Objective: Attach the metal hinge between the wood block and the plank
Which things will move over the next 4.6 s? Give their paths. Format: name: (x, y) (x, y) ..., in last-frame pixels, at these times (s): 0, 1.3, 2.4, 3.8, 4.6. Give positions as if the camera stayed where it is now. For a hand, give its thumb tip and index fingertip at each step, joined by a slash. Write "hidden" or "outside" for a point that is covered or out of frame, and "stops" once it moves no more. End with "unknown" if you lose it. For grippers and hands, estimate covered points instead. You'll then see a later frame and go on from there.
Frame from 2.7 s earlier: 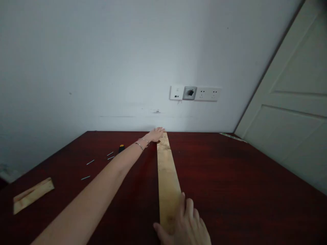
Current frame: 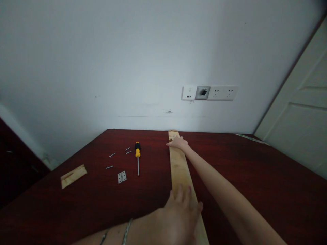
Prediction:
small wood block: (74, 176) (74, 176) (73, 179) (134, 150) (163, 157)
left hand: (197, 238)/(201, 202) (202, 232)/(205, 219) (58, 198)/(60, 180) (123, 159)/(127, 147) (161, 166)/(162, 152)
right hand: (171, 141)/(176, 139) (168, 145)/(177, 139) (86, 181)/(76, 164) (142, 155)/(138, 137) (169, 164)/(167, 144)

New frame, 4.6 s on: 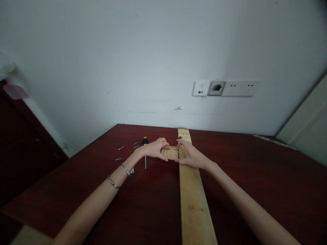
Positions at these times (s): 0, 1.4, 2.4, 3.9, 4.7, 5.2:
small wood block: (171, 153) (168, 160) stops
left hand: (168, 162)/(170, 148) (166, 169)/(167, 157) (166, 168)/(168, 155) (166, 168)/(167, 156) (163, 151)/(164, 143) (131, 161)/(135, 147)
right hand: (177, 161)/(175, 140) (185, 168)/(184, 144) (186, 168)/(185, 145) (186, 168)/(183, 145) (185, 168)/(182, 147) (183, 158)/(180, 146)

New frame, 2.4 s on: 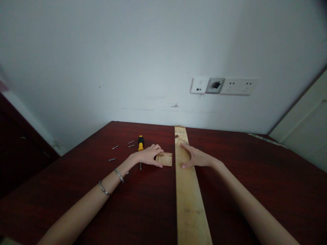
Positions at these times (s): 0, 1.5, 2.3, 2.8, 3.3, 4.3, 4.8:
metal hinge: (125, 171) (125, 171) (125, 171) (125, 171) (125, 171) (127, 170) (145, 145)
left hand: (162, 168)/(164, 154) (162, 168)/(163, 155) (159, 152)/(161, 142) (124, 162)/(130, 147) (125, 180)/(124, 154) (125, 178)/(127, 154) (147, 152)/(151, 129)
right hand: (182, 168)/(182, 144) (182, 168)/(180, 144) (182, 168)/(178, 146) (180, 159)/(177, 145) (185, 155)/(182, 145) (185, 155)/(181, 147) (184, 147)/(179, 143)

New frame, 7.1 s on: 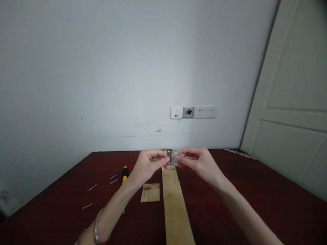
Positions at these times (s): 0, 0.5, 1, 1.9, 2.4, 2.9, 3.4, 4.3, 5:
left hand: (172, 158)/(171, 161) (170, 158)/(168, 160) (169, 159)/(168, 162) (171, 158)/(172, 160) (171, 159)/(170, 157) (175, 170)/(177, 150) (175, 171)/(174, 151) (170, 162)/(172, 150) (172, 170)/(172, 151)
right hand: (174, 158)/(175, 159) (174, 158)/(171, 158) (173, 157)/(172, 158) (172, 161)/(171, 156) stops

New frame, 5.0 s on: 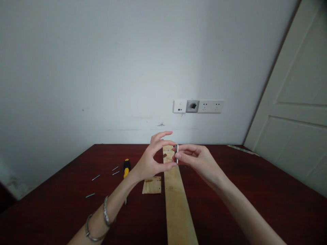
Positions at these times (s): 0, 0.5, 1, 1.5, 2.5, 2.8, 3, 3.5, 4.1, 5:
metal hinge: (176, 154) (176, 153) (175, 150) (173, 150) (175, 160) (177, 157) (178, 158) (172, 146) (174, 148) (175, 153)
left hand: (175, 164)/(176, 146) (172, 160)/(174, 146) (172, 159)/(175, 140) (171, 153)/(171, 139) (176, 158)/(179, 149) (176, 154)/(176, 155) (177, 157)/(176, 160) (172, 148)/(171, 151) (175, 150)/(174, 153) (175, 166)/(178, 142)
right hand: (174, 156)/(174, 152) (174, 158)/(178, 152) (175, 151)/(179, 151) (175, 154)/(176, 152) (180, 157)/(179, 159) (179, 152)/(177, 152) (178, 154)/(176, 153) (176, 161)/(176, 139) (178, 156)/(178, 142) (182, 160)/(175, 147)

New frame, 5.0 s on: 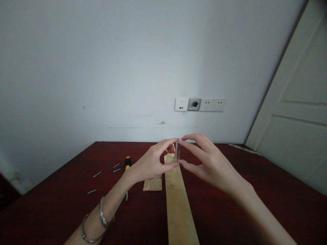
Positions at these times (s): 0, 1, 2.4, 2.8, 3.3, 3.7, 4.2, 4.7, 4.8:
metal hinge: (177, 151) (176, 152) (166, 163) (164, 177) (165, 181) stops
left hand: (176, 164)/(180, 141) (173, 160)/(174, 146) (162, 169)/(164, 159) (159, 185)/(161, 174) (161, 189)/(162, 178) stops
right hand: (184, 158)/(177, 145) (184, 158)/(179, 144) (171, 172)/(168, 158) (168, 185)/(166, 174) (169, 188)/(168, 177) (170, 189)/(168, 178) stops

